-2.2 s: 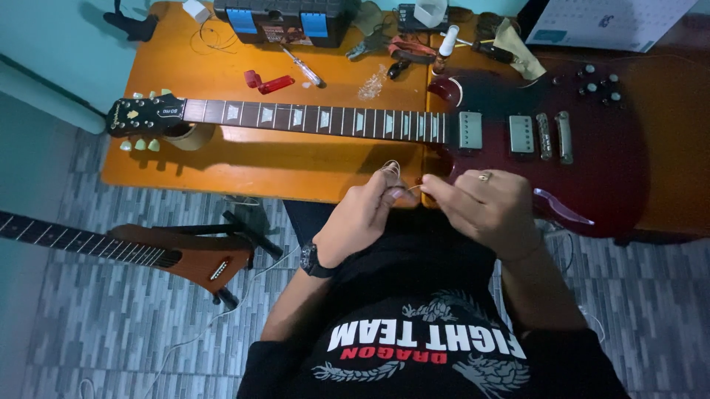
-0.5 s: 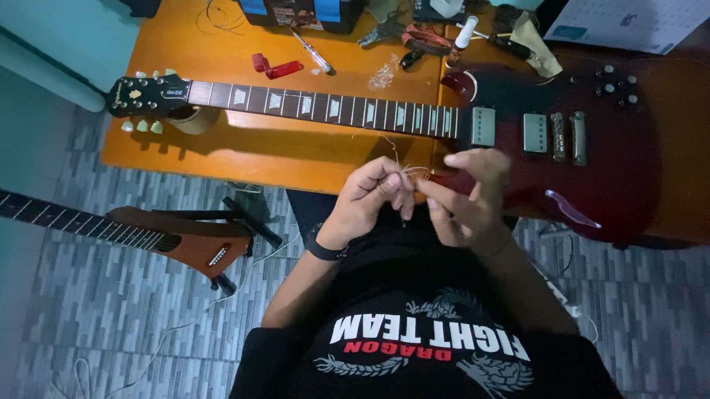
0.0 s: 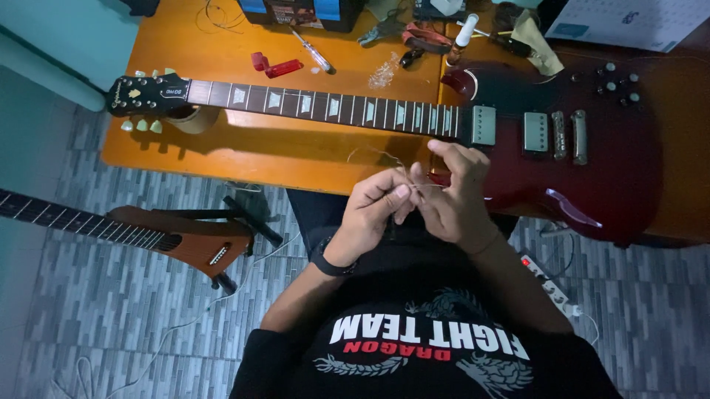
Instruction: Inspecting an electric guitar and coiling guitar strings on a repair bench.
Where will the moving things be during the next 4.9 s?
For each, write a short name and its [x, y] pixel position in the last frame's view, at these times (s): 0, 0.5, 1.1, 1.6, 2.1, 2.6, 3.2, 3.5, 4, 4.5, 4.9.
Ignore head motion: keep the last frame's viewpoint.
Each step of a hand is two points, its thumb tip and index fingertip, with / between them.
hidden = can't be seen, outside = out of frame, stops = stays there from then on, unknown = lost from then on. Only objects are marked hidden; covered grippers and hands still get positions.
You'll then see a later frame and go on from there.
thin metal guitar string: [404, 180] [408, 185] [399, 169] [411, 177] [404, 173] [420, 173] [413, 182] [412, 176] [398, 174] [405, 168] [407, 174]
left hand: [406, 186]/[418, 195] [412, 197]/[412, 215] [393, 177]/[404, 176] [407, 174]/[406, 186] [403, 176]/[404, 172] [388, 178]/[386, 156] [380, 164]/[383, 162] [394, 178]/[397, 180] [393, 169]/[381, 182] [404, 183]/[398, 172] [396, 189]/[392, 190]
right hand: [413, 196]/[409, 167] [416, 191]/[411, 184] [423, 182]/[424, 181] [410, 184]/[408, 176] [412, 169]/[406, 176] [438, 155]/[425, 161] [434, 173]/[421, 177] [432, 166]/[420, 169] [418, 177]/[411, 177] [421, 169]/[416, 167] [414, 161]/[422, 159]

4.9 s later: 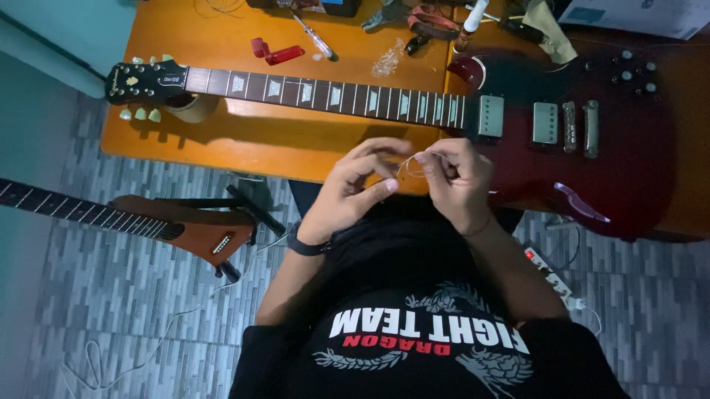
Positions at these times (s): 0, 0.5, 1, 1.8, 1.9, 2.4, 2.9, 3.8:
thin metal guitar string: [413, 166] [408, 169] [402, 181] [402, 181] [401, 176] [397, 173] [401, 172] [385, 159]
left hand: [401, 182]/[397, 183] [400, 177]/[396, 156] [404, 196]/[396, 169] [402, 202]/[391, 180] [395, 193]/[384, 171] [389, 178]/[374, 169] [395, 192]/[390, 146] [370, 156]/[372, 160]
right hand: [420, 152]/[429, 150] [431, 154]/[417, 155] [421, 162]/[409, 162] [420, 161]/[410, 162] [418, 165]/[407, 161] [386, 202]/[391, 193] [426, 173]/[417, 177] [403, 163]/[403, 158]

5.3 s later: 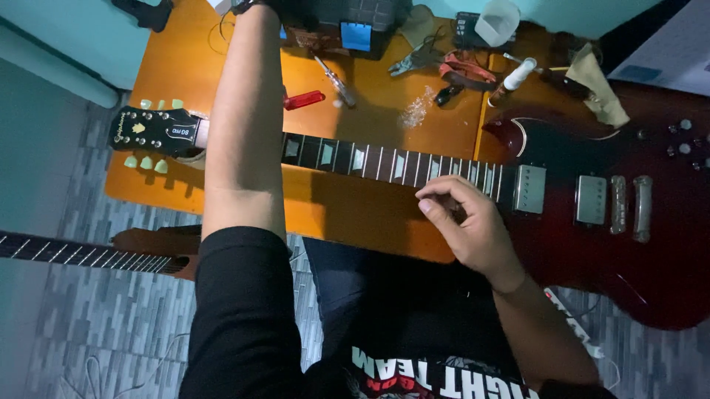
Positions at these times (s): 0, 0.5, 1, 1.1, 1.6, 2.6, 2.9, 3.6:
right hand: [424, 205]/[418, 201] [430, 218]/[424, 214] [439, 228]/[432, 229] [440, 228]/[434, 230] [438, 231]/[432, 231] [443, 238]/[437, 238] [445, 240]/[438, 237] [497, 212]/[499, 186]

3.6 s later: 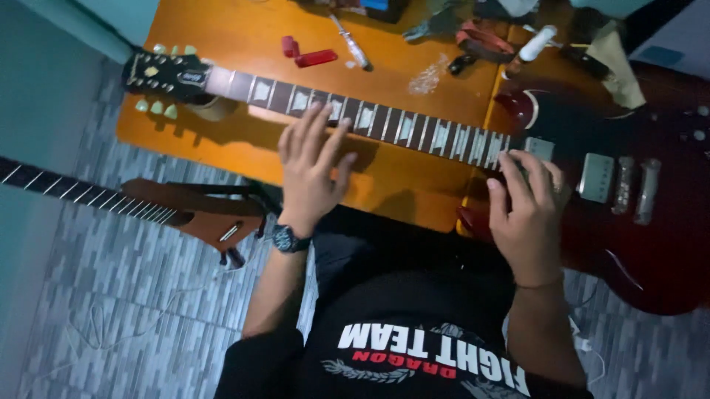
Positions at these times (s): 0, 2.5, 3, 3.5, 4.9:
right hand: [494, 184]/[499, 158] [177, 54]/[164, 57] [176, 63]/[163, 59] [189, 89]/[181, 95] [574, 182]/[562, 170]

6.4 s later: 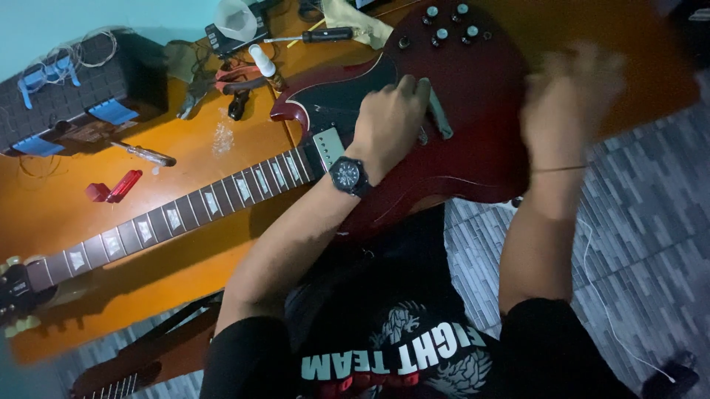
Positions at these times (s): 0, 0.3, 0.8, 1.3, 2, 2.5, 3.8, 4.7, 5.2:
thin metal guitar string: hidden hidden hidden hidden [549, 85] hidden [457, 91] [375, 141] [158, 300]
left hand: [412, 105]/[422, 85] [418, 102]/[424, 89] [415, 101]/[422, 89] [416, 104]/[422, 91] [419, 105]/[416, 98] [420, 103]/[413, 100] [418, 101]/[412, 101] [347, 215]/[330, 170] [148, 315]/[170, 312]
right hand: [544, 82]/[535, 69] [478, 97]/[460, 90] [484, 111]/[474, 95] [475, 106]/[461, 93] [510, 111]/[500, 86] [504, 104]/[494, 86] [474, 90]/[461, 89] [424, 105]/[418, 123] [403, 39]/[401, 43]

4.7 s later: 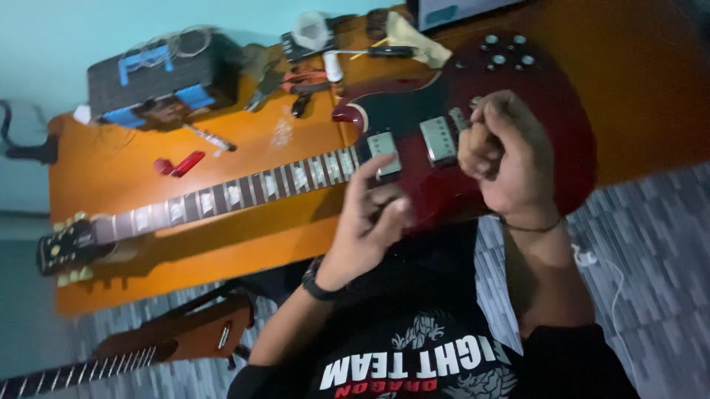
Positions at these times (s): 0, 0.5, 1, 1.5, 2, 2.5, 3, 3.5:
thin metal guitar string: [438, 139] [214, 259] [316, 230] [313, 218] [305, 241] [325, 238] [286, 238] [303, 248]
left hand: [403, 203]/[393, 161] [201, 273]/[218, 275] [315, 231]/[316, 234] [264, 259]/[278, 264] [293, 263]/[302, 271] [311, 254]/[324, 257] [261, 250]/[273, 247] [311, 258]/[319, 256]
right hand: [489, 111]/[481, 127] [473, 56]/[468, 60] [332, 235]/[301, 212] [359, 178]/[362, 174] [326, 253]/[345, 254] [339, 210]/[341, 206] [337, 238]/[340, 235] [331, 252]/[324, 257]

